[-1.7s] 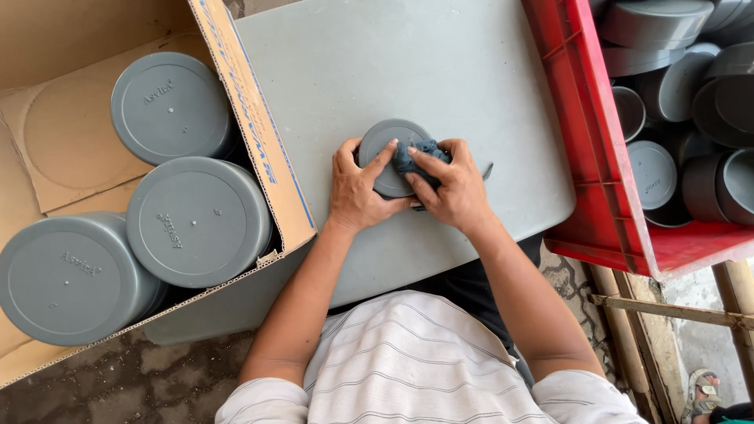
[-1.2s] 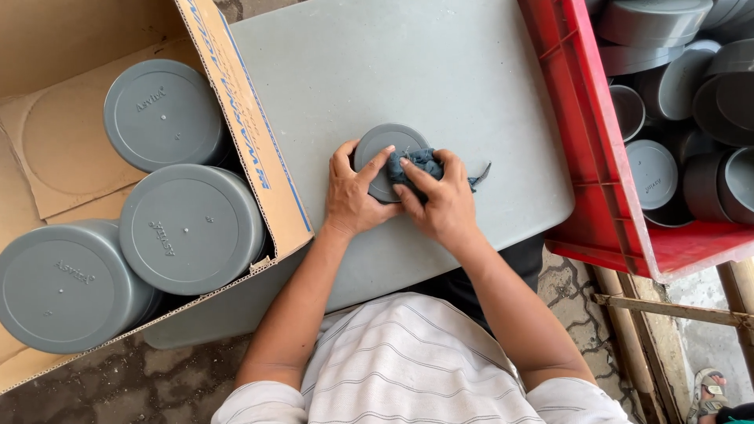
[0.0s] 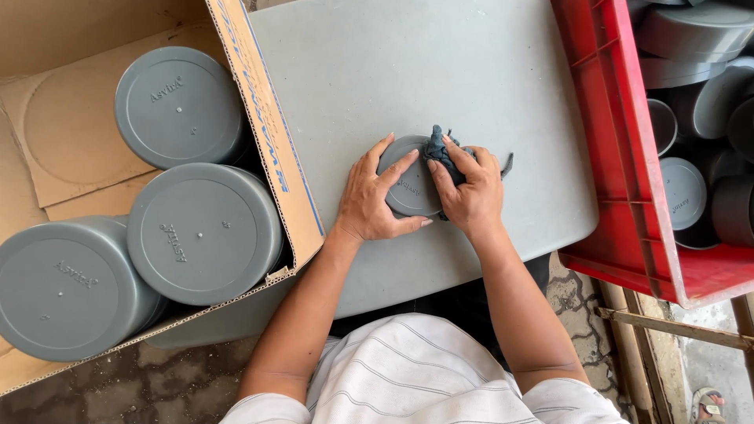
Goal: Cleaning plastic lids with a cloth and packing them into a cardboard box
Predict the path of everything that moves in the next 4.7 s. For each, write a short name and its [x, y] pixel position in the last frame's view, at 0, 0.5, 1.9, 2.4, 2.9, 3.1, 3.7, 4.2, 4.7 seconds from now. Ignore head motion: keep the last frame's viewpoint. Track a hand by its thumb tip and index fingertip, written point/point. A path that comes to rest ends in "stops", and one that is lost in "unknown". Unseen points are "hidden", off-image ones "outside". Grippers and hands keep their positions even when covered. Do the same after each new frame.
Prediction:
dark blue cloth rag: [444, 155] [449, 172] [446, 181] [449, 151] [448, 156] [450, 147] [452, 152] [458, 188] [458, 162]
left hand: [426, 223]/[416, 154] [432, 222]/[417, 154] [430, 212]/[419, 166] [429, 216]/[420, 172] [427, 223]/[417, 165] [426, 218]/[417, 166] [426, 219]/[416, 171] [429, 215]/[419, 177] [427, 217]/[423, 171]
right hand: [432, 165]/[444, 142] [431, 182]/[445, 156] [422, 204]/[434, 170] [437, 157]/[444, 133] [435, 170]/[443, 145] [439, 154]/[448, 132] [436, 166]/[443, 142] [434, 203]/[442, 178] [438, 178]/[447, 154]

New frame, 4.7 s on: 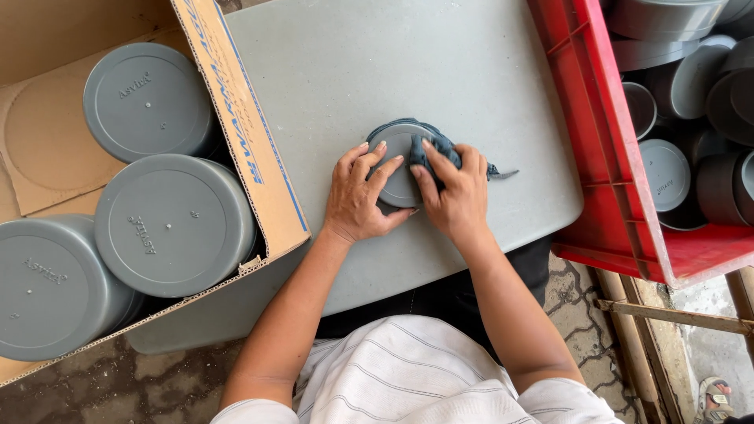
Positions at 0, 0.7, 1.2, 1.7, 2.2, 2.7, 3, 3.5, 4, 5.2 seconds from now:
dark blue cloth rag: [436, 151] [436, 141] [432, 136] [446, 157] [458, 163] [450, 159] [458, 160] [458, 154] [461, 172] [458, 201]
left hand: [410, 209]/[402, 161] [410, 211]/[403, 172] [408, 211]/[398, 175] [415, 205]/[398, 177] [412, 213]/[405, 165] [410, 208]/[398, 164] [411, 209]/[398, 166] [412, 212]/[400, 173] [415, 212]/[399, 163] [416, 215]/[395, 175]
right hand: [416, 168]/[424, 143] [419, 155]/[425, 132] [414, 170]/[420, 148] [424, 204]/[431, 181] [421, 160]/[425, 133] [420, 150]/[427, 134] [409, 188]/[414, 170] [406, 147]/[407, 128] [417, 179]/[420, 158] [414, 188]/[419, 164]

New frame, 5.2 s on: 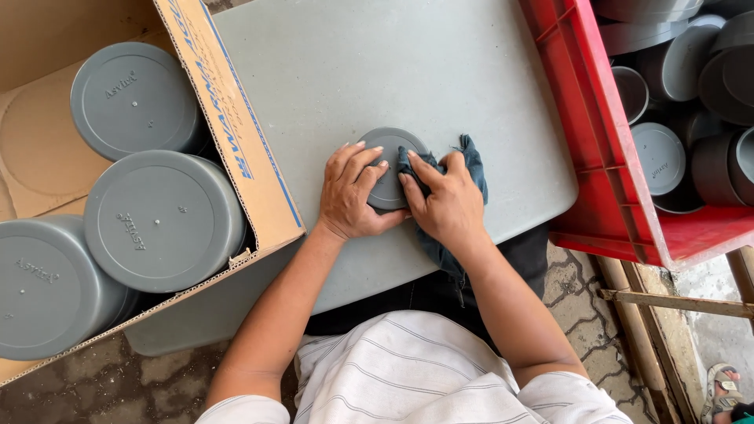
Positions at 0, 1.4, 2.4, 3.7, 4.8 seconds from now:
dark blue cloth rag: [450, 191] [456, 199] [445, 206] [439, 212] [435, 211]
left hand: [409, 207]/[386, 166] [399, 202]/[390, 171] [402, 200]/[397, 168] stops
right hand: [405, 179]/[410, 155] [402, 169]/[408, 148] [402, 144]/[403, 124] [404, 172]/[407, 150] [402, 138]/[405, 120]

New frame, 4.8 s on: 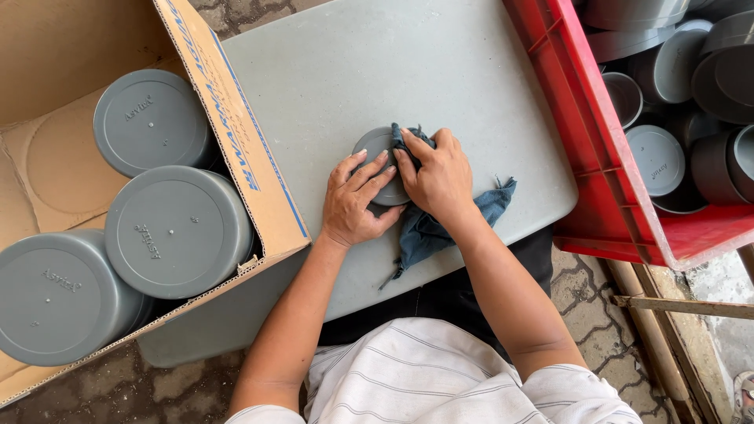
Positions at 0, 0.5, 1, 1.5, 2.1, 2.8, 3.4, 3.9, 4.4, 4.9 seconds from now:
left hand: [401, 205]/[395, 170] [402, 205]/[393, 174] [401, 203]/[390, 171] [402, 208]/[382, 155] [405, 215]/[376, 145] [408, 217]/[390, 159] [406, 214]/[390, 172] [408, 214]/[389, 175] [406, 213]/[395, 170] [405, 213]/[391, 176]
right hand: [401, 150]/[403, 134] [400, 148]/[401, 133] [400, 159]/[400, 143] [398, 158]/[400, 138] [403, 166]/[407, 147] [404, 168]/[406, 148] [399, 166]/[399, 143] [405, 153]/[404, 134] [406, 157]/[405, 139] [399, 180]/[404, 161]

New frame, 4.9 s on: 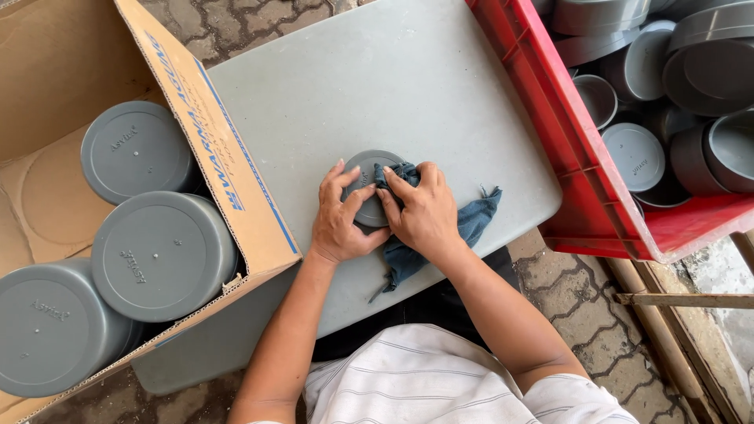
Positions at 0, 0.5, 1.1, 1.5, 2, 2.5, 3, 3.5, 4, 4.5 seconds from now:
right hand: [383, 190]/[387, 171] [385, 174]/[389, 155] [383, 169]/[384, 150] [384, 194]/[387, 173] [381, 181]/[384, 158] [380, 166]/[378, 147] [385, 175]/[387, 156] [387, 190]/[389, 171] [382, 176]/[385, 156] [380, 163]/[379, 147]

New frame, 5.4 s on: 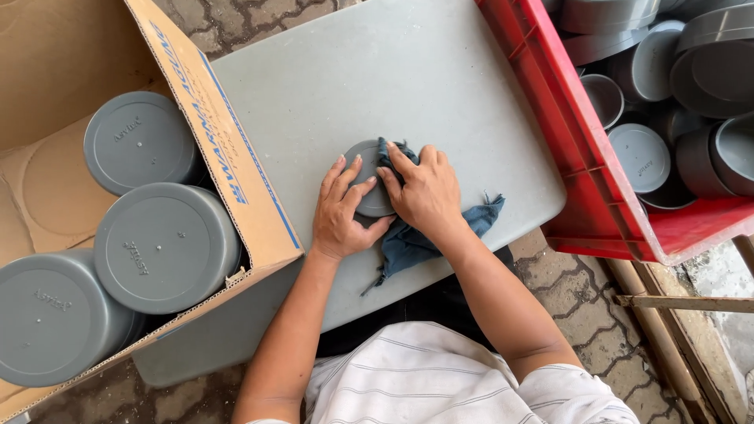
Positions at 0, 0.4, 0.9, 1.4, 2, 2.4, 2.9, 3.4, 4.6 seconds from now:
left hand: [393, 212]/[375, 179] [392, 219]/[376, 180] [387, 217]/[371, 174] [393, 221]/[376, 187] [395, 227]/[379, 178] [398, 233]/[378, 189] [394, 217]/[375, 187] [388, 217]/[376, 179] [394, 221]/[370, 164]
right hand: [384, 170]/[390, 146] [388, 170]/[392, 148] [387, 195]/[391, 171] [382, 184]/[386, 161] [386, 177]/[389, 152] [390, 187]/[394, 164] [389, 194]/[399, 169] [382, 183]/[393, 156] [383, 178]/[388, 154]

